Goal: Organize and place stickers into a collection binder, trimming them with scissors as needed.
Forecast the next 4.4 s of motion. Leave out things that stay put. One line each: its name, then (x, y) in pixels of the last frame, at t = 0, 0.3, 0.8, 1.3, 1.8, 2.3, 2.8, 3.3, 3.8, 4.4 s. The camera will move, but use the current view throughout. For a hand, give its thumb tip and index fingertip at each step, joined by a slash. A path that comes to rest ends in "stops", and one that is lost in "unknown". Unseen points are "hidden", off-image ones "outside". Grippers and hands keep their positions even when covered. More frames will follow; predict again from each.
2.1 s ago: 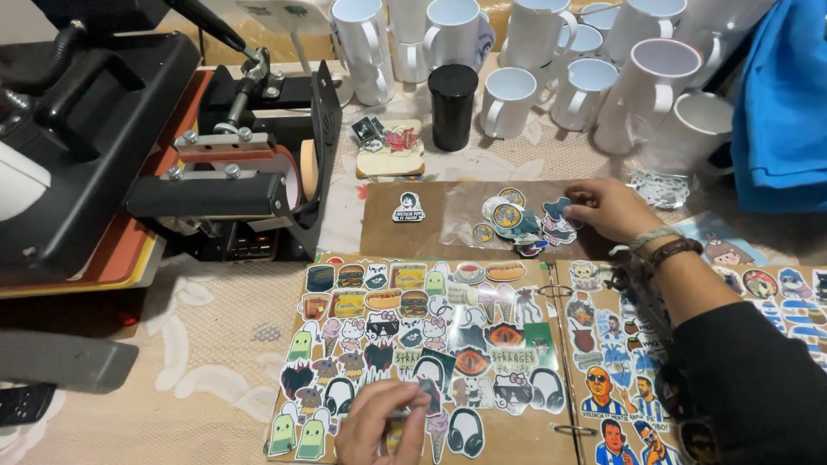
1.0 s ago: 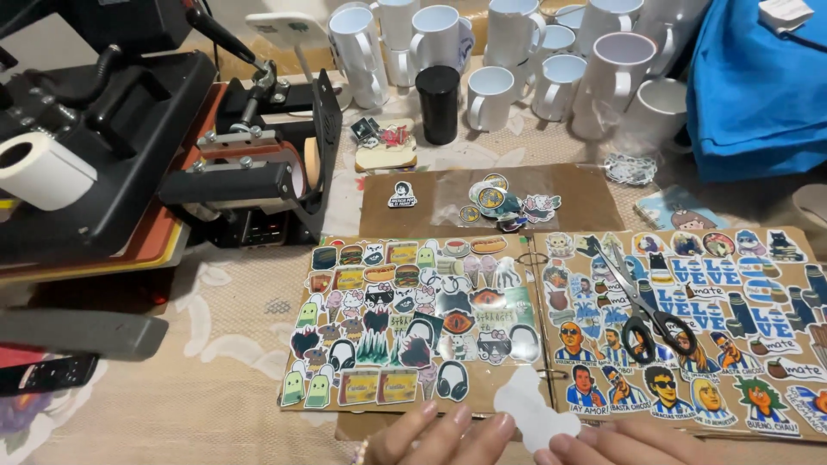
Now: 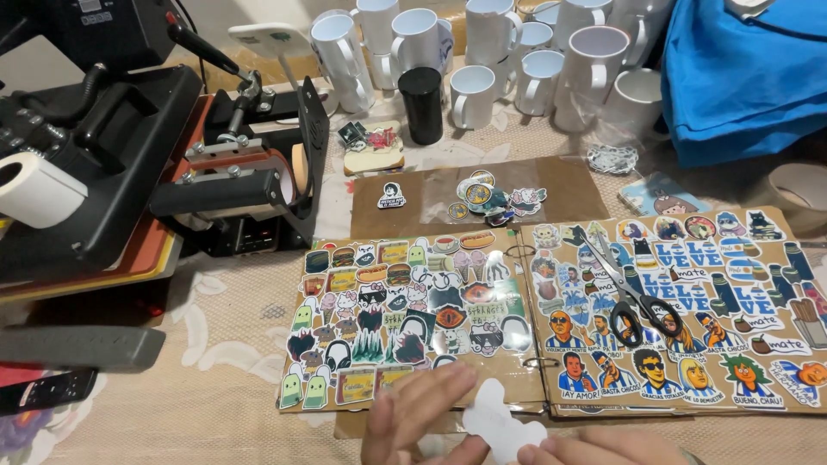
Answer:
dark game controller sticker: (501, 424) (494, 416) (491, 416) (488, 418) (490, 396) (475, 380) (475, 382) (476, 364) (474, 364) (481, 360)
left hand: (489, 433)/(410, 388) (492, 453)/(490, 421) outside/(499, 432) (484, 439)/(497, 427) (460, 388)/(403, 320) (463, 378)/(434, 315) (465, 378)/(438, 314) (454, 390)/(427, 332) (467, 403)/(440, 345) (506, 451)/(474, 363)
right hand: outside/(531, 442) outside/(516, 447) outside/(513, 443) (519, 455)/(514, 438) (513, 401)/(533, 374) (493, 399)/(495, 362) (491, 403)/(492, 367) (490, 389)/(492, 352) stops

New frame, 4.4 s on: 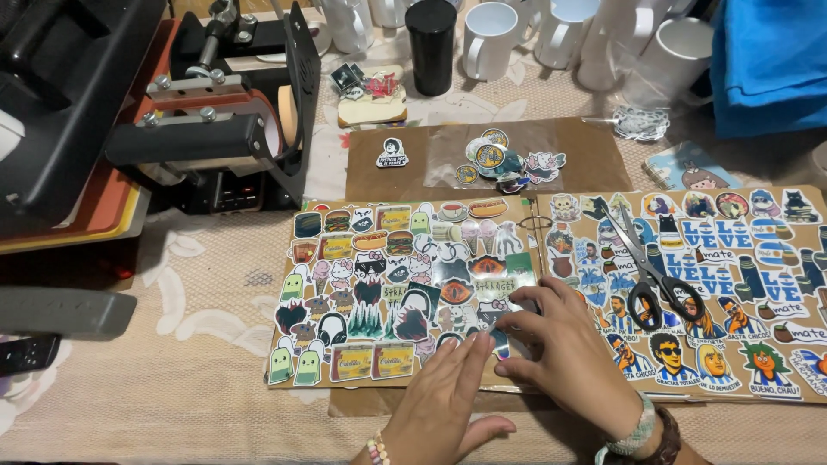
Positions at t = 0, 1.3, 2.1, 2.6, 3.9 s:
black-handled scissors: (650, 275) (644, 270) (565, 397) (546, 400) (550, 404)
left hand: (514, 431)/(486, 342) (438, 348)/(441, 337) (465, 346)/(474, 334) (472, 349)/(480, 338) (461, 348)/(472, 337)
right hand: (497, 370)/(500, 330) (652, 303)/(657, 270) (572, 450)/(557, 399) (532, 449)/(525, 401) (530, 443)/(524, 400)

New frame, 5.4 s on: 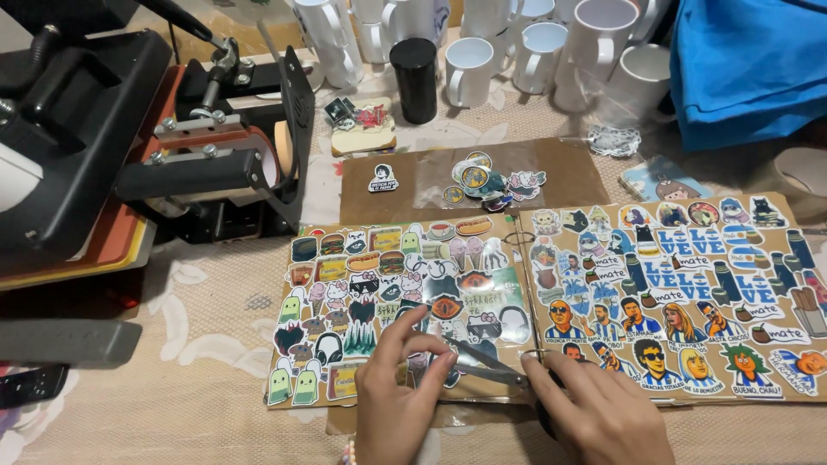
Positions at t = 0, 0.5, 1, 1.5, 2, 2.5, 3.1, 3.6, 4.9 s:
black-handled scissors: (519, 380) (642, 233) (626, 215) stops
dark game controller sticker: hidden hidden (489, 179) (489, 179) (491, 178) (513, 180) (509, 381) (507, 414) (515, 391)
left hand: (450, 355)/(423, 308) (417, 341)/(401, 311) (400, 329)/(387, 303) (392, 330)/(379, 306) (393, 324)/(382, 299) (398, 327)/(382, 298) (486, 393)/(493, 383) (478, 416)/(500, 419) (496, 379)/(422, 354)
right hand: (552, 385)/(527, 356) (637, 270)/(651, 219) (531, 206)/(522, 201) (506, 192)/(488, 179) (498, 204)/(497, 201) (534, 180)/(525, 176) (511, 350)/(489, 348) (496, 385)/(471, 399) (522, 384)/(513, 375)

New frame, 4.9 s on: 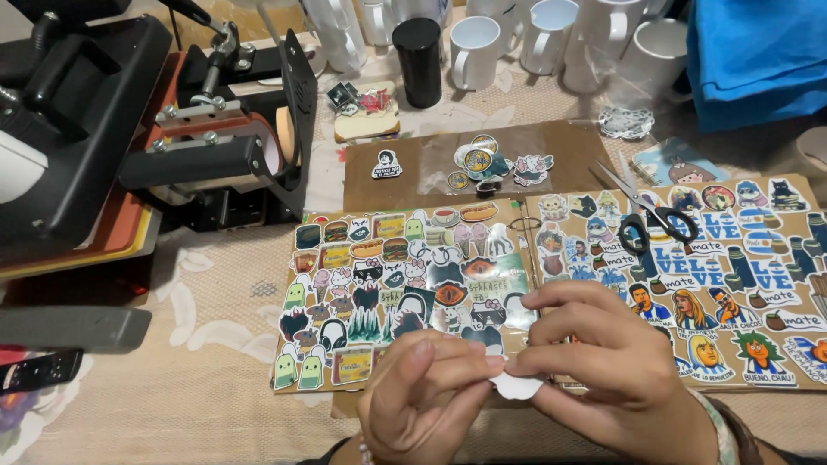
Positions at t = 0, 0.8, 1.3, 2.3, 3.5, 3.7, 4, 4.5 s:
dark game controller sticker: (516, 382) (487, 372) (483, 368) (482, 363) (488, 367) stops
left hand: (497, 370)/(420, 346) (477, 372)/(438, 293) (472, 365)/(434, 290) (472, 370)/(459, 302) (468, 431)/(487, 356) (462, 445)/(489, 366) (470, 436)/(493, 367) (439, 312)/(442, 274)
right hand: (524, 375)/(515, 366) (497, 397)/(499, 359) (495, 389)/(498, 351) (496, 381)/(494, 366) (536, 391)/(524, 373) (515, 385)/(500, 368) (518, 383)/(501, 367) (515, 361)/(511, 345)

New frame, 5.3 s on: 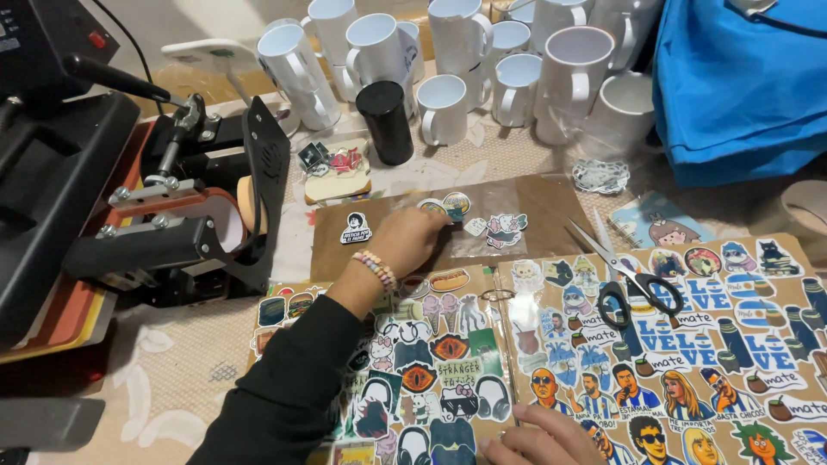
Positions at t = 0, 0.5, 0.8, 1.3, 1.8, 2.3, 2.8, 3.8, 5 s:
pink Hello Kitty sticker: (505, 227) (505, 227) (505, 227) (505, 227) (505, 227) (505, 227) (509, 217) outside outside
square dark green sticker: (454, 216) (458, 255) stops
left hand: (430, 231)/(447, 226) (393, 237)/(423, 235) (391, 208)/(405, 206) (334, 175)/(337, 174) (240, 171)/(228, 155) (505, 225)/(507, 217) (506, 227)/(503, 206) outside outside
right hand: (491, 457)/(483, 443) (484, 450)/(478, 444) (462, 450)/(461, 405) outside/(248, 415) outside outside/(584, 395) (574, 455)/(614, 402) outside outside

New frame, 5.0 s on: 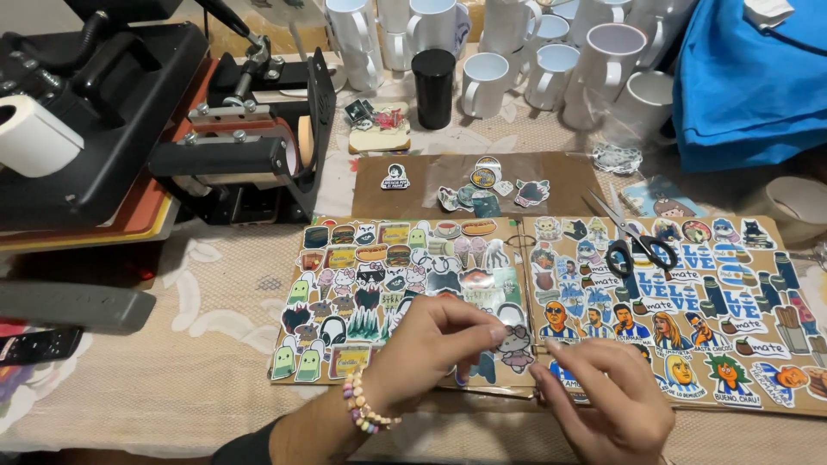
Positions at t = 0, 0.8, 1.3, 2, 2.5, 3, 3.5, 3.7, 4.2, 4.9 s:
small dark heart-shaped sticker: (406, 329) (406, 329) (406, 329) (406, 329) (406, 329) (409, 330) (441, 206) (452, 165) stops
left hand: (503, 333)/(506, 340) (497, 347)/(489, 357) (492, 341)/(484, 350) (411, 292)/(414, 286) (411, 403)/(391, 333) (414, 347)/(413, 326) (424, 196)/(430, 201) (445, 205)/(432, 158) (317, 345)/(276, 293) (347, 370)/(329, 313)
right hand: (534, 364)/(550, 346) (528, 399)/(511, 378) (514, 388)/(507, 372) (494, 399)/(514, 364) (488, 396)/(510, 351) (502, 382)/(511, 351) (594, 349)/(602, 319) (607, 357)/(618, 327) (609, 297)/(623, 236) (445, 328)/(438, 309)

